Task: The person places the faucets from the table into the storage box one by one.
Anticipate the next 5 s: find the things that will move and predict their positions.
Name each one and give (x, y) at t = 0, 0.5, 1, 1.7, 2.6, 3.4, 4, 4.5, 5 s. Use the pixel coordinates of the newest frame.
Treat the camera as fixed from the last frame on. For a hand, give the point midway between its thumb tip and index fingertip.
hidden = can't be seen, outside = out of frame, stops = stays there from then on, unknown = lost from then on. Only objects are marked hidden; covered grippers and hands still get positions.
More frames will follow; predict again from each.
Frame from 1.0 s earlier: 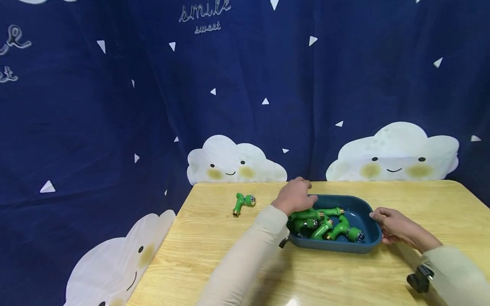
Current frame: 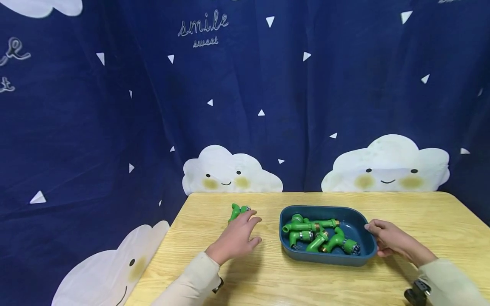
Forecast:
green faucet: (238, 211) (238, 211) (238, 211) (240, 215) (246, 212) hidden hidden hidden (249, 210)
left hand: (263, 227) (244, 226) (230, 223) (243, 231) (253, 215) stops

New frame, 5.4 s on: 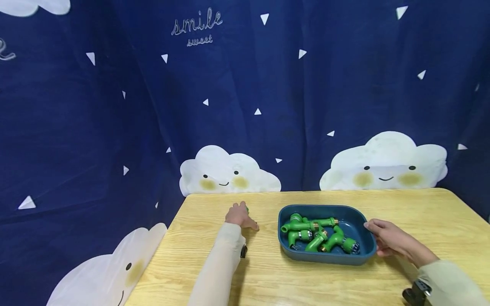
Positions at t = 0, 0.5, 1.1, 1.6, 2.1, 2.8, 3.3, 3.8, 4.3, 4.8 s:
green faucet: (247, 211) hidden hidden (243, 208) (240, 205) (247, 197) (250, 198) (261, 195) (280, 200) (291, 204)
left hand: (253, 215) (254, 216) (254, 216) (252, 212) (248, 209) (256, 199) (258, 199) (269, 196) (287, 201) (300, 207)

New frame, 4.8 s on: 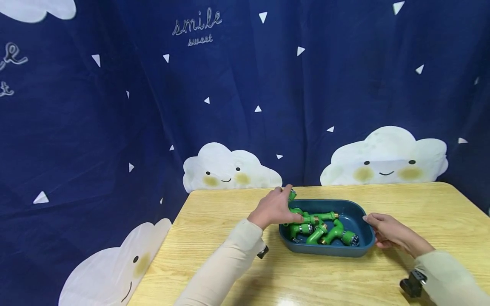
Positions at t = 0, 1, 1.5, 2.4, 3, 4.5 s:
green faucet: (291, 199) (311, 199) (324, 200) (333, 211) (339, 218) (327, 219)
left hand: (299, 202) (320, 203) (333, 208) (353, 221) (345, 223) (306, 203)

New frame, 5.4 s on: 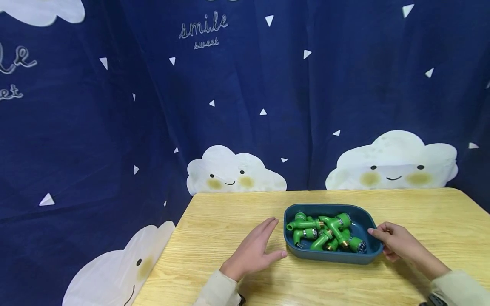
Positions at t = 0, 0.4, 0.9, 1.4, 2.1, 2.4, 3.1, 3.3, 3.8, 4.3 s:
dark blue storage box: (334, 233) (334, 233) (333, 233) (332, 231) (331, 226) (329, 224) (324, 215) stops
left hand: (283, 233) (278, 234) (274, 234) (271, 237) (268, 241) (269, 240) (272, 238) (273, 239) stops
right hand: (373, 233) (373, 234) (374, 233) (373, 231) (371, 225) (369, 222) (363, 215) (361, 213) stops

